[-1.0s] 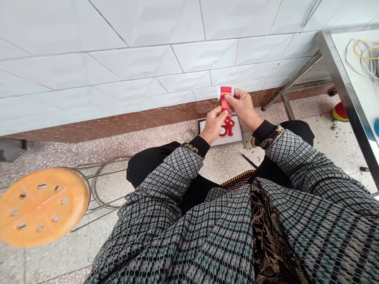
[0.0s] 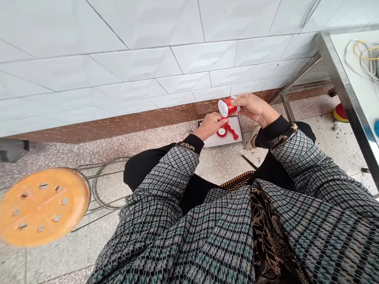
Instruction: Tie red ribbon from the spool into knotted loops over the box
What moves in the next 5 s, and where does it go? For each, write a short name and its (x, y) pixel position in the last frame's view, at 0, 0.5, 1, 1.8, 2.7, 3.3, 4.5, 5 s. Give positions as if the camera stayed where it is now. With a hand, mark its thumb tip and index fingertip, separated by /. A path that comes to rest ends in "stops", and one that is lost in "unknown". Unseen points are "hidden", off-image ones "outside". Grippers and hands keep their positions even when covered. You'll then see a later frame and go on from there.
white spool wound with red ribbon: (229, 106) (229, 120) (228, 115) (232, 94) (222, 90) (224, 91) (225, 118) (228, 123)
loose red ribbon strand: (226, 121) (219, 115) (223, 125) (233, 109) (227, 112) (227, 107) (215, 112) (214, 110)
left hand: (227, 120)/(226, 124) (214, 109)/(216, 111) (223, 113)/(224, 116) (230, 127)/(233, 129) (227, 102)/(233, 103) (231, 110)/(231, 113) (212, 112)/(218, 108) (212, 104)/(216, 102)
right hand: (224, 103)/(231, 105) (224, 123)/(229, 123) (225, 117)/(229, 118) (230, 88)/(233, 97) (217, 92)/(220, 97) (218, 90)/(222, 97) (222, 113)/(228, 116) (226, 122)/(232, 122)

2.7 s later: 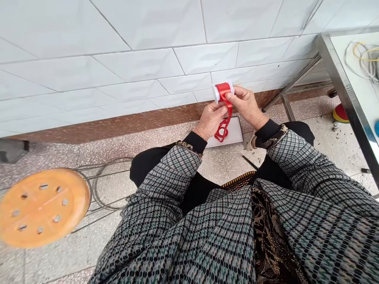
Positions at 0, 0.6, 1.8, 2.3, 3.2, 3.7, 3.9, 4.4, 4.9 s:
white spool wound with red ribbon: (223, 91) (225, 91) (226, 119) (229, 123) (225, 120) (225, 114) (225, 111) (243, 75) (221, 94)
loose red ribbon strand: (229, 113) (228, 108) (216, 113) (215, 111) (219, 113) (217, 109) (219, 109) (244, 111) (231, 120)
left hand: (228, 102)/(234, 104) (232, 111)/(232, 114) (213, 112)/(219, 109) (213, 105)/(217, 102) (217, 112)/(223, 108) (229, 121)/(234, 122) (229, 120)/(234, 118) (237, 139)/(241, 142) (227, 105)/(232, 103)
right hand: (219, 93)/(222, 98) (220, 91)/(223, 98) (223, 114)/(230, 117) (227, 123)/(233, 123) (226, 115)/(230, 115) (223, 107)/(228, 111) (224, 104)/(227, 107) (242, 77)/(238, 83) (219, 99)/(223, 104)

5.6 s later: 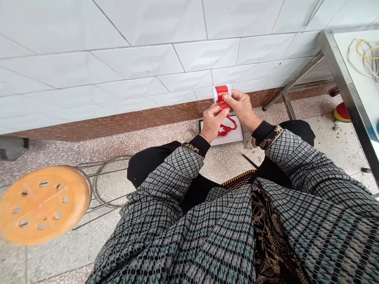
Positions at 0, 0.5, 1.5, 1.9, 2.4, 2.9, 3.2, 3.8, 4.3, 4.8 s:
white spool wound with red ribbon: (222, 93) (223, 96) (232, 92) (231, 98) (227, 117) (227, 124) (228, 124) (224, 121) (225, 119) (225, 116)
loose red ribbon strand: (225, 109) (225, 108) (229, 110) (229, 114) (216, 117) (213, 113) (215, 115) (216, 113) (212, 112) (219, 111)
left hand: (229, 109)/(228, 114) (229, 111)/(219, 120) (232, 117)/(232, 120) (230, 123)/(225, 129) (215, 116)/(212, 121) (210, 109)/(214, 105) (210, 109)/(214, 108) (215, 115)/(220, 108) (219, 118)/(226, 116) (226, 120)/(231, 120)
right hand: (219, 92)/(223, 101) (220, 89)/(224, 100) (231, 81)/(231, 90) (230, 90)/(230, 95) (221, 113)/(228, 113) (222, 124)/(230, 125) (224, 125)/(232, 125) (222, 120)/(229, 120) (223, 110)/(226, 115) (221, 109)/(224, 113)

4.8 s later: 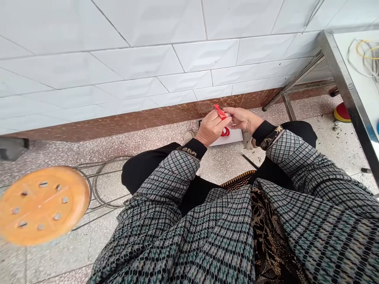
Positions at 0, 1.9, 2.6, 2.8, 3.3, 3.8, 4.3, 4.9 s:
white spool wound with red ribbon: (225, 117) (220, 98) (226, 85) (226, 90) (229, 95) (231, 102) (230, 119) (230, 125)
loose red ribbon strand: (219, 111) (224, 111) (227, 105) (230, 109) (231, 114) (226, 117) (219, 115) (218, 114)
left hand: (226, 121)/(231, 121) (229, 110)/(229, 112) (229, 114)/(228, 120) (235, 121)/(230, 127) (233, 125)/(227, 131) (224, 122)/(224, 121) (212, 113)/(218, 108) (216, 111)/(220, 106)
right hand: (221, 110)/(224, 113) (218, 99)/(224, 104) (224, 82)/(231, 93) (223, 83)/(230, 95) (228, 84)/(230, 92) (228, 94)/(230, 98) (225, 116)/(232, 118) (226, 122)/(234, 123)

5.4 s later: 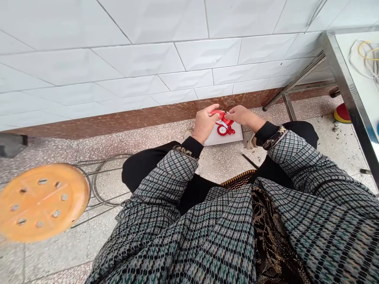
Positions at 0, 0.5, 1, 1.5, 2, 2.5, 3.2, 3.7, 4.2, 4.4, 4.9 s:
white spool wound with red ribbon: (226, 120) (224, 121) (227, 119) (223, 110) (222, 107) (220, 103) (223, 98) (218, 103) (201, 95) (208, 97) (221, 96)
loose red ribbon strand: (216, 112) (217, 109) (228, 111) (233, 110) (235, 109) (239, 108) (242, 105) (237, 111) (224, 113) (221, 113) (226, 117)
left hand: (219, 114)/(219, 105) (220, 116)/(226, 110) (227, 118)/(232, 114) (230, 124)/(237, 124) (215, 109)/(215, 103) (206, 100)/(210, 94) (216, 106)/(215, 110) (220, 106)/(219, 97) (208, 99)/(202, 87) (212, 103)/(207, 89) (224, 108)/(221, 94)
right hand: (225, 118)/(231, 121) (222, 113)/(227, 117) (222, 111)/(227, 114) (223, 105)/(227, 108) unknown

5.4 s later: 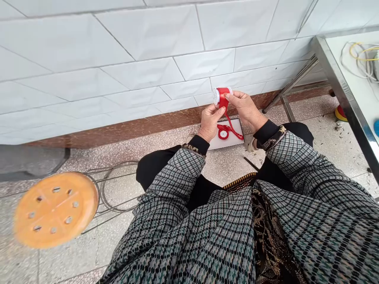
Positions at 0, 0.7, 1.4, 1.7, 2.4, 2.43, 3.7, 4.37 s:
white spool wound with red ribbon: (223, 96) (233, 97) (227, 116) (226, 121) (229, 122) (229, 122) (222, 120) hidden
loose red ribbon strand: (227, 116) (234, 109) (217, 113) (215, 112) (215, 116) (215, 116) (213, 115) (224, 116)
left hand: (225, 107)/(225, 107) (237, 117)/(237, 118) (215, 112)/(221, 109) (215, 112)/(219, 105) (212, 111)/(219, 110) (212, 111)/(218, 109) (221, 121)/(226, 120) (228, 126)/(235, 124)
right hand: (219, 90)/(224, 100) (236, 93)/(237, 95) (225, 112)/(228, 113) (223, 118)/(228, 119) (225, 122)/(230, 123) (225, 122)/(229, 122) (218, 114)/(221, 115) unknown

